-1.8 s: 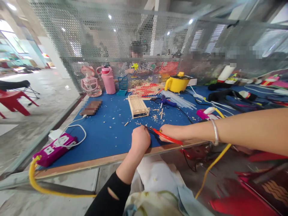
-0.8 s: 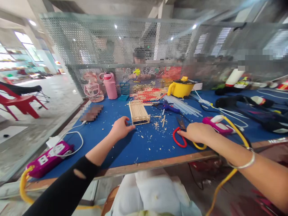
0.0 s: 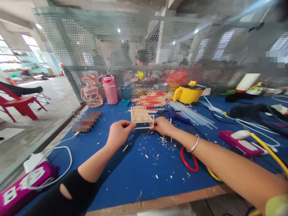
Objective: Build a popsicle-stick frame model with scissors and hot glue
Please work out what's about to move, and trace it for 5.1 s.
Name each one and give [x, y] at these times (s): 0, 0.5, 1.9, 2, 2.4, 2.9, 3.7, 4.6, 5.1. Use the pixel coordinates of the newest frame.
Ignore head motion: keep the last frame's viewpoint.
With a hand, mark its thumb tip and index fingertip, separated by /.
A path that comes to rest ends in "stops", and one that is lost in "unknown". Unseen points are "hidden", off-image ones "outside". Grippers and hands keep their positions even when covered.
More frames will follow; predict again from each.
wooden stick frame model: [142, 118] [139, 122] [139, 122] [139, 122] [139, 122] [139, 122] [139, 122] [139, 122] [138, 118]
short thin wooden stick: hidden [160, 128] hidden hidden hidden [152, 117] [141, 130] [155, 129] [161, 129]
left hand: [135, 124]/[133, 127] [132, 132]/[126, 122] [150, 133]/[153, 137] [151, 134]/[150, 140] [114, 120]/[123, 117] [118, 121]/[122, 120] [142, 129]/[138, 136] [134, 125]/[134, 119] [140, 127]/[140, 118]
right hand: [152, 128]/[152, 129] [163, 128]/[162, 129] [146, 130]/[142, 129] [146, 133]/[142, 132] [164, 110]/[163, 111] [157, 116]/[156, 116] [142, 131]/[142, 132] [167, 118]/[163, 122] [159, 123]/[160, 126]

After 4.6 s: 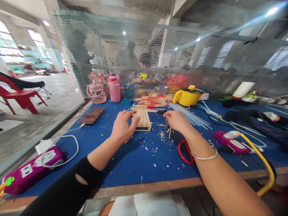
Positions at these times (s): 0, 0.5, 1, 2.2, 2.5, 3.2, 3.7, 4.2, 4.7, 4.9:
wooden stick frame model: [142, 118] [141, 114] [137, 120] [133, 121] [134, 118] [140, 123] [140, 124] stops
short thin wooden stick: [156, 124] [161, 125] [145, 109] [153, 115] [146, 107] [141, 113] hidden hidden hidden hidden
left hand: [138, 119]/[138, 114] [143, 123]/[142, 115] [138, 121]/[141, 118] [135, 117]/[138, 113] [134, 114]/[136, 109] [146, 120]/[145, 112] [147, 123]/[145, 115] [145, 122]/[146, 115] [143, 118]/[146, 113] [143, 118]/[146, 114]
right hand: [167, 116]/[164, 119] [160, 119]/[161, 123] [147, 107]/[147, 108] [155, 112]/[155, 113] [151, 105]/[150, 104] [143, 114]/[143, 114] [143, 114]/[142, 116] [144, 114]/[143, 117] stops

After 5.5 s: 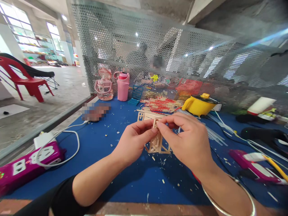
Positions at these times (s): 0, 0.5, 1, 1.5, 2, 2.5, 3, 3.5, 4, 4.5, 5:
wooden stick frame model: [156, 136] [155, 135] [156, 138] [155, 137] [158, 138] [157, 138] [157, 136] [163, 131] [155, 124] [157, 132] [158, 134]
left hand: [162, 129]/[164, 121] [160, 129]/[162, 120] [158, 122]/[159, 129] [156, 120]/[156, 126] [158, 125]/[156, 131] [157, 125]/[156, 131] [155, 127]/[154, 129] [164, 120]/[165, 121] [150, 113]/[150, 113] [153, 117]/[156, 119] [155, 119]/[157, 122]
right hand: [160, 123]/[160, 126] [158, 123]/[159, 126] [158, 125]/[157, 127] [164, 129]/[157, 122] [162, 135]/[158, 128] [162, 131]/[158, 129] [166, 128]/[162, 115] [173, 120]/[169, 119] [172, 133]/[170, 135] [156, 157]/[154, 159] [165, 162]/[165, 167]

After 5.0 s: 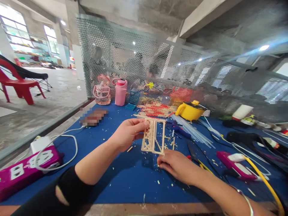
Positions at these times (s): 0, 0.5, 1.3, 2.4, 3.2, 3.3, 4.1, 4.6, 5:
wooden stick frame model: [153, 136] [152, 140] [153, 140] [141, 120] [143, 127] [143, 127] [146, 127] [146, 129] [144, 127]
left hand: [151, 123]/[153, 126] [153, 126]/[153, 128] [154, 125]/[154, 129] [148, 117]/[149, 116] [152, 138]/[146, 139] [152, 140]/[146, 139] [144, 133]/[143, 131] [147, 144]/[154, 123] [142, 138]/[150, 123]
right hand: [160, 164]/[160, 168] [159, 124]/[157, 127] [153, 126]/[156, 127] [168, 150]/[163, 150] [154, 143]/[149, 135] [154, 143]/[149, 134] [150, 143]/[149, 142] [163, 138]/[163, 132] [150, 146]/[147, 142]

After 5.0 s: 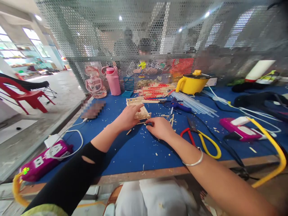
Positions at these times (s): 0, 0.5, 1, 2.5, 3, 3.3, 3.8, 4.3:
red and yellow handled scissors: [197, 134] [197, 134] [197, 134] [197, 134] [197, 134] [197, 134] [198, 135] [205, 146]
small wooden stick piece: hidden hidden hidden [201, 157] [160, 145] [152, 141] [146, 142] [150, 138]
left hand: [139, 121]/[144, 105] [134, 118]/[138, 105] [128, 113]/[128, 103] [135, 118]/[127, 103] [157, 150]/[161, 147] [152, 142]/[153, 141] [145, 140]/[146, 141] [148, 134]/[150, 137]
right hand: [148, 126]/[145, 123] [147, 122]/[141, 120] [139, 121]/[140, 123] [152, 140]/[153, 138] [161, 146]/[162, 160] [181, 136]/[179, 137] [196, 140]/[202, 131] [206, 156]/[201, 151]

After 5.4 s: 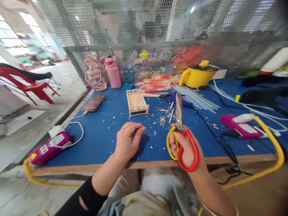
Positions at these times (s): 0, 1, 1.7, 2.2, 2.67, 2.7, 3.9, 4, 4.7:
red and yellow handled scissors: [181, 133] [167, 111] [151, 120] [151, 120] [150, 120] [150, 120] [151, 123] [151, 123] [164, 111]
small wooden stick piece: [145, 128] [154, 113] [143, 107] [144, 112] [143, 112] [143, 112] [143, 114] [143, 114] [150, 116]
left hand: [143, 128]/[144, 129] [153, 117]/[157, 115] [145, 107]/[146, 110] [146, 111]/[147, 113] [145, 111]/[147, 112] [145, 111]/[147, 112] [144, 113]/[146, 114] [144, 113]/[147, 115] [148, 119]/[151, 118]
right hand: [173, 132]/[170, 127] [155, 112]/[158, 104] [143, 131]/[148, 113] [139, 137]/[149, 112] [138, 138]/[148, 112] [138, 137]/[148, 113] [139, 143]/[147, 116] [139, 140]/[147, 116] [150, 114]/[156, 105]

